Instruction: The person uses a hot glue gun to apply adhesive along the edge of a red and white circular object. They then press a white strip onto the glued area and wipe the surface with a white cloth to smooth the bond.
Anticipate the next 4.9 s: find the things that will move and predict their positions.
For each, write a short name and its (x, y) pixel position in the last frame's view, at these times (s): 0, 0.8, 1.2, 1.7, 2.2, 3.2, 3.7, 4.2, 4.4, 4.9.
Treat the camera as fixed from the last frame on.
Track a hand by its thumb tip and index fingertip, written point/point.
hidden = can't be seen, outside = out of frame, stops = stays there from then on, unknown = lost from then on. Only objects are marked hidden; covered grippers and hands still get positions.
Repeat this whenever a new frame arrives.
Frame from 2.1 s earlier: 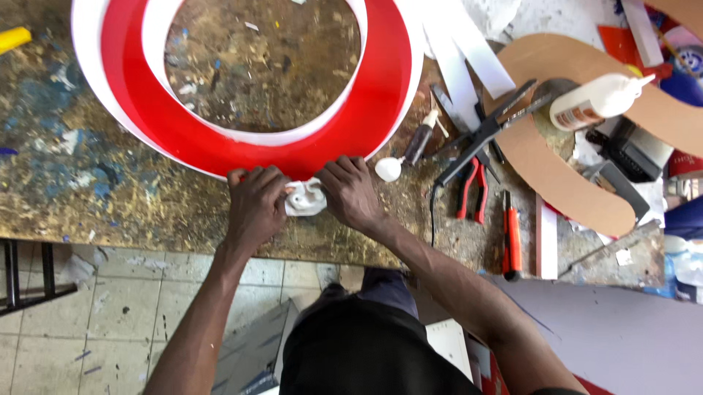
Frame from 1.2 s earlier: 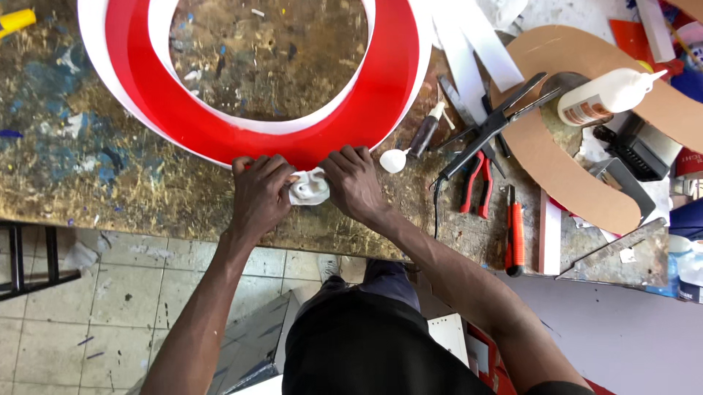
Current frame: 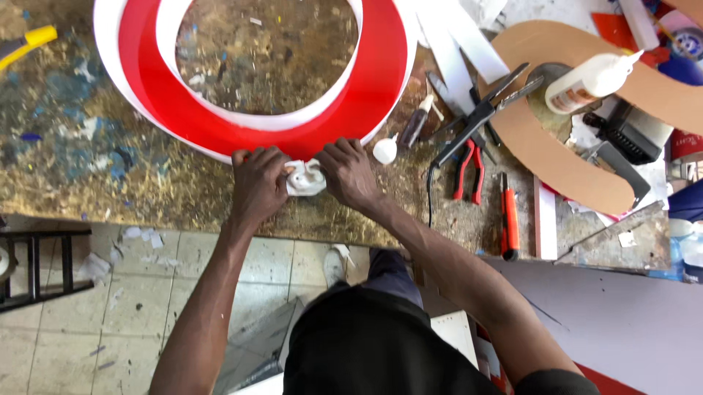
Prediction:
white cloth: (304, 178) (304, 179) (303, 184) (309, 192) (306, 194) (321, 206) (324, 211) stops
small white glue bottle: (386, 150) (386, 150) (386, 150) (386, 150) (386, 150) (375, 158) (367, 165) (351, 161) (347, 161) (338, 161)
left hand: (287, 166)/(287, 169) (293, 171)/(290, 167) (288, 171)/(288, 164) (285, 173)/(290, 160) (282, 181)/(286, 162) (280, 174)/(284, 166) (290, 171)/(289, 165) stops
right hand: (318, 165)/(319, 164) (318, 167)/(313, 160) (327, 189)/(316, 181) (336, 221)/(323, 220) (334, 219)/(324, 215) (368, 167)/(372, 136) (352, 172)/(367, 156) (336, 170)/(343, 136) (334, 169)/(341, 135) (322, 170)/(326, 138)

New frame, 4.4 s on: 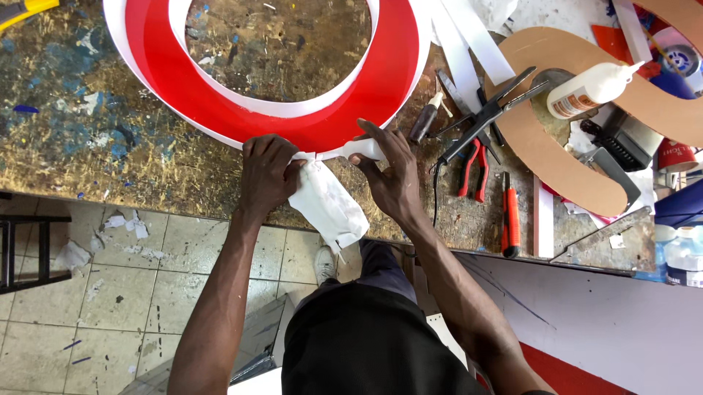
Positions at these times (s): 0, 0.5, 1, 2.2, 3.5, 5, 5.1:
small white glue bottle: (364, 149) (355, 149) (354, 149) (361, 143) (437, 58) stops
small brown spray bottle: (424, 120) (424, 120) (424, 120) (424, 120) (419, 121) (425, 156) (425, 156)
right hand: (350, 157)/(361, 122) (338, 156)/(345, 124) (337, 156)/(343, 127) (351, 149)/(359, 124) (404, 109)/(431, 87) (362, 229)/(371, 203) (360, 220)/(354, 221)

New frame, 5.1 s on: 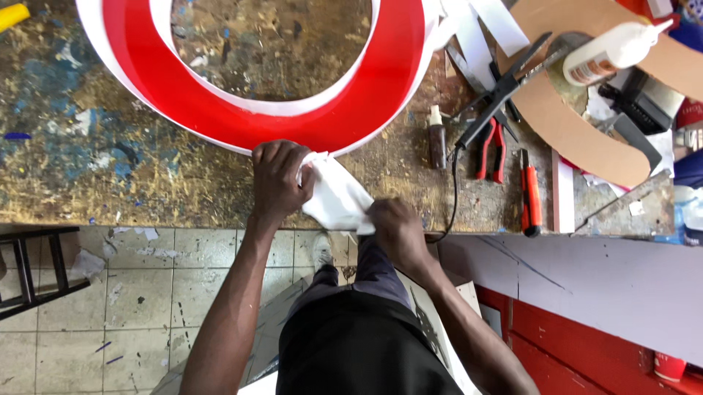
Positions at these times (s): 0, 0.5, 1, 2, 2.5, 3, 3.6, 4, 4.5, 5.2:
white cloth: (336, 195) (327, 173) (330, 168) stops
right hand: (376, 216)/(370, 217) (334, 167)/(331, 149) (341, 164)/(339, 147) (348, 144)/(341, 151) (352, 147)/(342, 150) (353, 146)/(343, 151) (351, 147)/(342, 150) stops

